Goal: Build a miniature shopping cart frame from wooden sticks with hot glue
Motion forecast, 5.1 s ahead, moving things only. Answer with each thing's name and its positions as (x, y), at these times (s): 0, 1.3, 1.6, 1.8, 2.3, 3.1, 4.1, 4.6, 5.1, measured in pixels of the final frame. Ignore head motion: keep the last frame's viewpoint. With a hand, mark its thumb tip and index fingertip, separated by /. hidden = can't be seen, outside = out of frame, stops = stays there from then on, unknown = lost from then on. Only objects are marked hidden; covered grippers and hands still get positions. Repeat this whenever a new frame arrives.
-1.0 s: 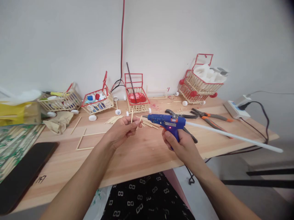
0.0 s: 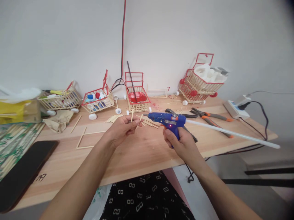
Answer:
blue hot glue gun: hidden (168, 120) (169, 120) (170, 120) (170, 120) (164, 126) (168, 124) stops

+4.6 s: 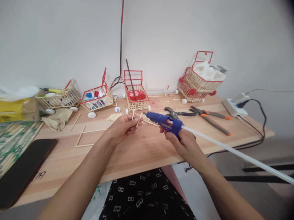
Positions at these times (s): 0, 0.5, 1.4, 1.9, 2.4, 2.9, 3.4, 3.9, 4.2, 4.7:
blue hot glue gun: (167, 122) (168, 121) (167, 123) (168, 124) (167, 123) (169, 123) (167, 124) (170, 122) (171, 121) (185, 115)
partial wooden stick frame: (136, 118) (136, 118) (136, 118) (136, 118) (135, 118) (135, 118) (135, 118) (136, 118) (136, 117) (130, 120)
left hand: (142, 119)/(142, 123) (143, 120)/(141, 123) (142, 119)/(141, 124) (143, 119)/(140, 124) (143, 120)/(140, 121) (142, 121)/(139, 120) (143, 120)/(140, 120) (142, 120)/(141, 122) (142, 119)/(141, 123) (137, 113)/(135, 116)
right hand: (166, 132)/(161, 132) (167, 132)/(162, 133) (167, 133)/(163, 132) (167, 134)/(162, 132) (167, 133)/(161, 132) (170, 133)/(163, 133) (168, 135)/(163, 135) (170, 132)/(163, 131) (170, 131)/(164, 131) (189, 124)/(185, 113)

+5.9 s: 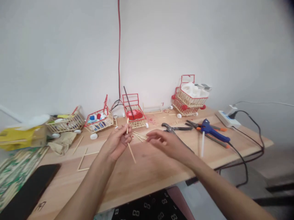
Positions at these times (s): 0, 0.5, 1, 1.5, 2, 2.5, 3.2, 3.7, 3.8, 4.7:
partial wooden stick frame: (128, 138) (120, 123) (130, 129) (132, 130) stops
left hand: (131, 125)/(129, 129) (122, 121)/(122, 125) (131, 130)/(131, 134) (132, 132)/(133, 134) (131, 131)/(131, 132) (132, 133)/(133, 133) (131, 133)/(133, 133) (130, 133)/(132, 133) (130, 133)/(131, 134) (132, 135)/(132, 135)
right hand: (151, 141)/(149, 138) (140, 131)/(140, 138) (145, 129)/(146, 135) (146, 128)/(145, 134) (146, 128)/(144, 134) (146, 128)/(145, 133) (145, 129)/(144, 134) stops

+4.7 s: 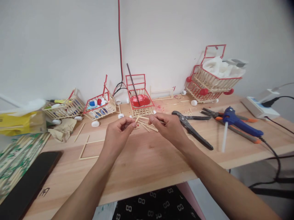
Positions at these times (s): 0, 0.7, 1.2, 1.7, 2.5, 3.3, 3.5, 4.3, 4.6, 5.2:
partial wooden stick frame: (136, 120) (137, 120) (137, 120) (138, 121) (137, 121) (138, 122) (138, 122) (133, 121) (119, 113) (132, 120)
thin wooden stick: (147, 119) (147, 119) (148, 118) (148, 118) (147, 119) (152, 126) (152, 126) (150, 125) (152, 119) (152, 118)
left hand: (136, 124)/(137, 124) (137, 124)/(137, 124) (138, 124)/(138, 124) (138, 124)/(138, 124) (138, 125)/(138, 125) (138, 126)/(139, 126) (139, 126)/(139, 126) (135, 125)/(133, 125) (120, 115)/(119, 116) (135, 123)/(134, 123)
right hand: (151, 118)/(150, 125) (151, 118)/(149, 125) (152, 117)/(150, 125) (151, 119)/(150, 125) (150, 119)/(149, 126) (157, 110)/(146, 130) (152, 114)/(147, 131) (147, 120)/(147, 130) (152, 115)/(147, 123) (151, 117)/(148, 121)

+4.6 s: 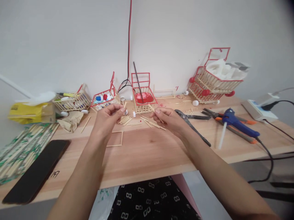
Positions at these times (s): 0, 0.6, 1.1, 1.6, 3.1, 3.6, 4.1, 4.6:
partial wooden stick frame: (125, 107) (137, 114) (122, 105) (88, 98) (134, 109) (136, 111) stops
thin wooden stick: (156, 113) (155, 113) (156, 112) (143, 123) (140, 126) stops
thin wooden stick: hidden hidden hidden hidden (153, 101) (150, 113) stops
left hand: (126, 109)/(125, 109) (140, 117)/(138, 117) (124, 107)/(122, 107) (96, 97)/(93, 99) (136, 113)/(134, 114) (136, 114)/(136, 115) stops
right hand: (155, 110)/(150, 118) (155, 112)/(151, 116) (157, 108)/(154, 114) (141, 119)/(143, 123) (160, 107)/(155, 110) (156, 116)/(151, 120) stops

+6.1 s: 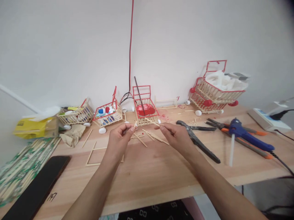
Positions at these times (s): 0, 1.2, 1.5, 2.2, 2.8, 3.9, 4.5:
left hand: (136, 128)/(136, 128) (138, 130)/(139, 131) (138, 129)/(137, 121) (138, 130)/(139, 122) (139, 131)/(140, 129) stops
right hand: (160, 128)/(155, 129) (156, 132)/(151, 135) (156, 132)/(151, 134) (157, 132)/(151, 134) (157, 133)/(151, 134) (160, 129)/(154, 130) (157, 132)/(150, 129)

